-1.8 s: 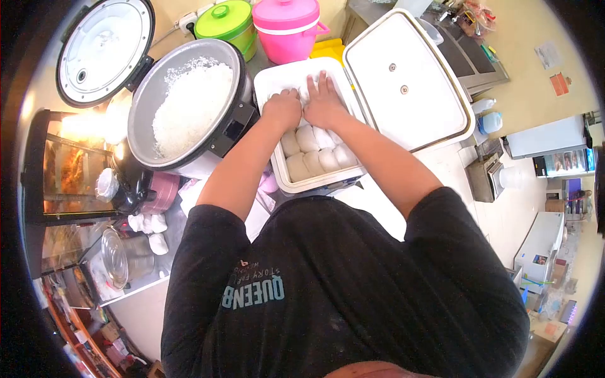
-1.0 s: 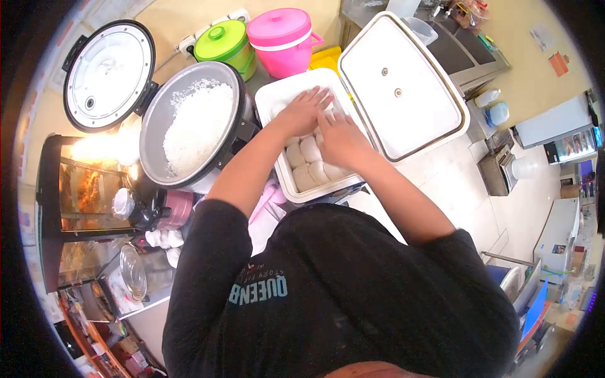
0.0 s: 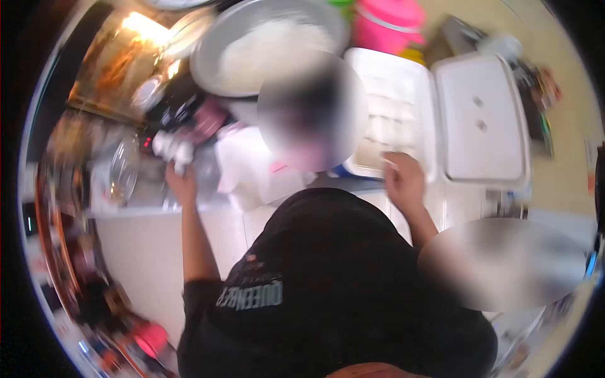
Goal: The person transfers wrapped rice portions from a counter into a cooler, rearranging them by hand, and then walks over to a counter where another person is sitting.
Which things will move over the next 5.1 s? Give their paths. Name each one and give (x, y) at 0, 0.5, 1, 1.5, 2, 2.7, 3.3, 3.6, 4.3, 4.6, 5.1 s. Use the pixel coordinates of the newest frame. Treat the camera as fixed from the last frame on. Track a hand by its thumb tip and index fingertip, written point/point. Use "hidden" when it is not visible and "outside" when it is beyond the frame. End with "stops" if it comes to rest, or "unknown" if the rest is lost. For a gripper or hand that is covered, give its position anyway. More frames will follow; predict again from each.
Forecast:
white wrapped rice portion: (181, 167) (171, 172) (296, 188) (361, 147) (359, 148) (354, 149) (367, 154) (373, 157) (368, 150) stops
white wrapped rice portion: (183, 152) (183, 152) (183, 152) (183, 152) (181, 148) (193, 163) (385, 130) (401, 140) (391, 150) stops
white wrapped rice portion: (171, 151) (171, 151) (171, 151) (171, 151) (171, 151) (171, 151) (171, 151) (171, 151) (167, 145) (169, 135) (323, 194)
left hand: (190, 162)/(180, 160) (183, 172)/(168, 166) (298, 201)/(286, 158) (187, 161)/(170, 152) (189, 151)/(164, 153) (199, 171)/(183, 158) (382, 157)/(379, 97) (378, 150)/(386, 135) (175, 148)/(165, 143) (174, 144)/(156, 144) (322, 218)/(307, 181)
right hand: (388, 167)/(386, 155) (390, 166)/(388, 157) (289, 200)/(299, 159) (354, 162)/(371, 132) (348, 167)/(364, 130) (344, 165)/(357, 128) (390, 147)/(397, 101) (398, 148)/(408, 127) (381, 142)/(394, 116) (367, 163)/(385, 127) (317, 210)/(315, 164)

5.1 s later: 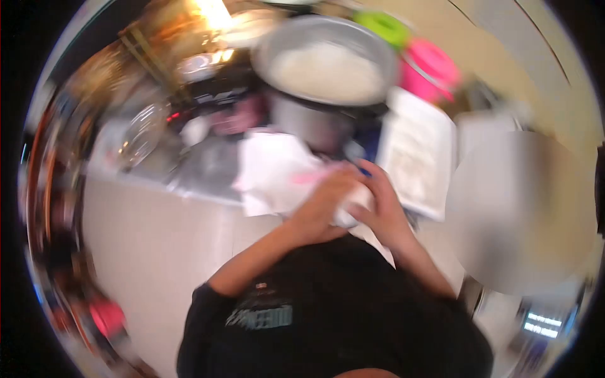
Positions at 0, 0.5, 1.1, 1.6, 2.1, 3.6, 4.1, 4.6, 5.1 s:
white wrapped rice portion: (354, 203) (425, 173) hidden hidden hidden hidden hidden hidden hidden
left hand: (348, 224)/(352, 180) (277, 255)/(270, 233) (212, 332)/(208, 331) (135, 298)/(134, 296) (165, 315)/(170, 317) (61, 232)/(63, 235) (59, 213)/(60, 214) (64, 221)/(66, 222) (43, 204)/(43, 204)
right hand: (354, 210)/(359, 171) (425, 184)/(427, 181) (393, 182)/(403, 168) (132, 258)/(131, 250) (75, 242)/(75, 240) (67, 187)/(69, 186) (66, 171)/(67, 171) (52, 171)/(52, 172) (60, 174)/(61, 174)

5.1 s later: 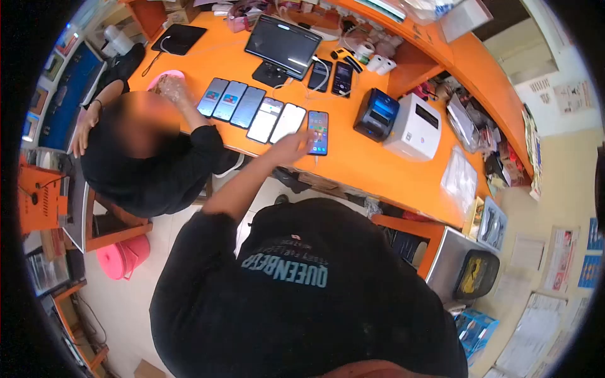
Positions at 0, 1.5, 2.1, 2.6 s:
left hand: (310, 147)/(311, 135) (237, 211)/(234, 210) (245, 196)/(240, 195) (241, 208)/(239, 207)
right hand: (374, 246)/(372, 242) (357, 218)/(357, 216) (367, 223)/(366, 219) (351, 222)/(353, 217)

